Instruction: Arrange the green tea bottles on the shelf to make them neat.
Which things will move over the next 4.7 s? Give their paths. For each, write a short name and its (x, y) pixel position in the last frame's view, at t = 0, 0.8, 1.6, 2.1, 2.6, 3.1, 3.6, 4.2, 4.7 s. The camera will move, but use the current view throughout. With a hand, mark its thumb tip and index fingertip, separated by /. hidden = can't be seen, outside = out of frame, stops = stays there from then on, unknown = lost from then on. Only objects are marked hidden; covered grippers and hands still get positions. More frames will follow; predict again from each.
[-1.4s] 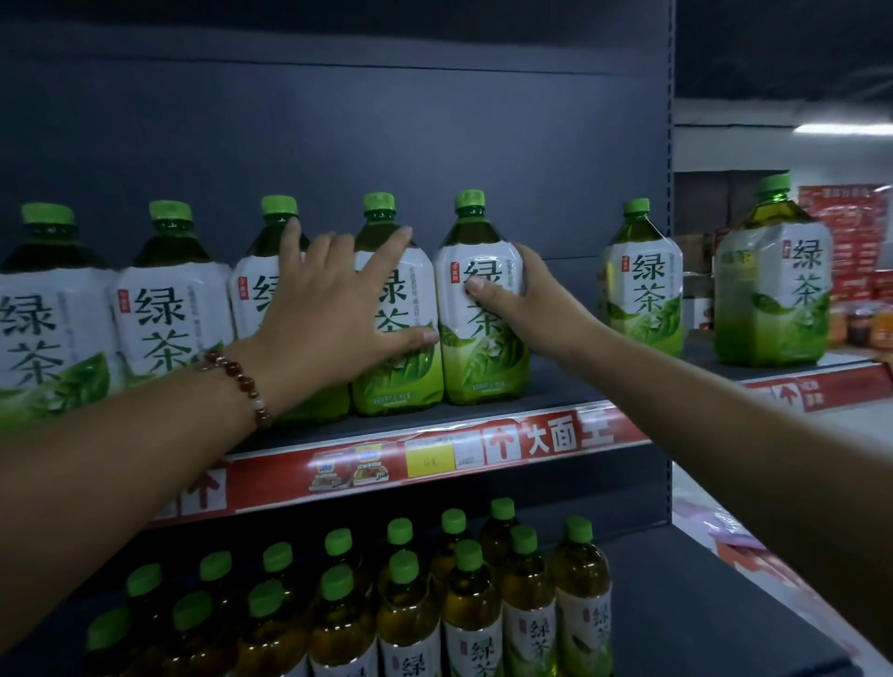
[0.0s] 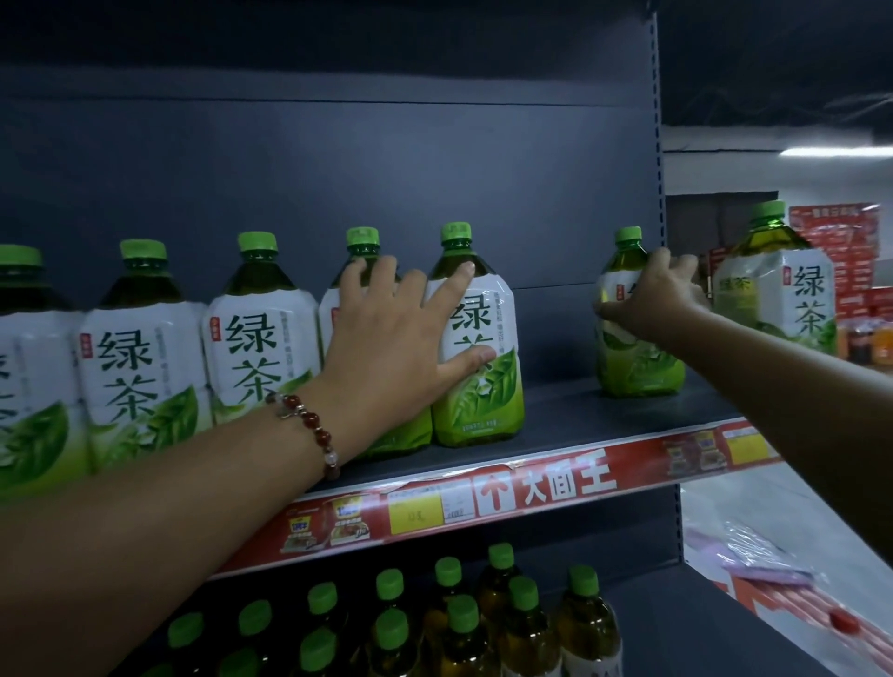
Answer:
large green tea bottle: (639, 318) (619, 323) (582, 328) (554, 331) stops
large green tea bottle: (774, 297) (774, 297) (774, 297) (774, 297) (774, 297) (774, 297) (778, 308) (712, 315) (640, 322)
left hand: (491, 341)/(454, 263) (493, 342)/(454, 263) (496, 347)/(455, 262) (493, 350)/(456, 263) (498, 352)/(459, 258) (570, 335)/(547, 239) (581, 341)/(549, 249) stops
right hand: (591, 306)/(651, 266) (596, 306)/(636, 255) (577, 305)/(590, 307) (555, 308)/(559, 305) (559, 307)/(574, 316) (681, 306)/(699, 222) (731, 301)/(801, 240) (671, 308)/(750, 255) (647, 343)/(641, 331)

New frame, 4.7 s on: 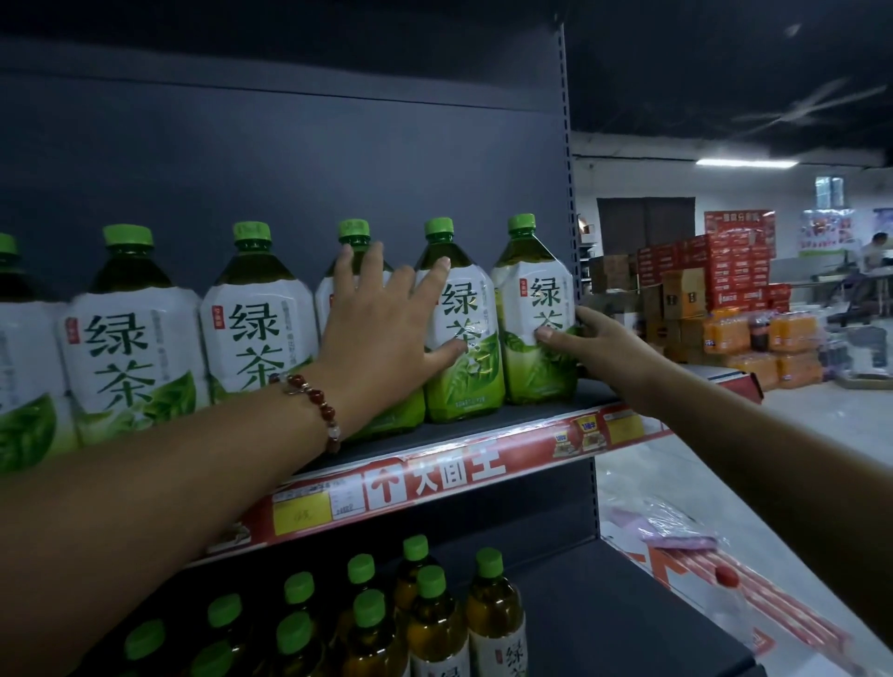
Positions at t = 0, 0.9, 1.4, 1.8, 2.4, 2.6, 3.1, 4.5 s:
left hand: (473, 335)/(443, 245) (155, 423)/(53, 305) (91, 435)/outside outside outside outside outside outside
right hand: (539, 336)/(538, 324) (378, 363)/(421, 252) (267, 384)/(331, 253) (84, 420)/(107, 260) outside outside outside (93, 393)/(58, 280)

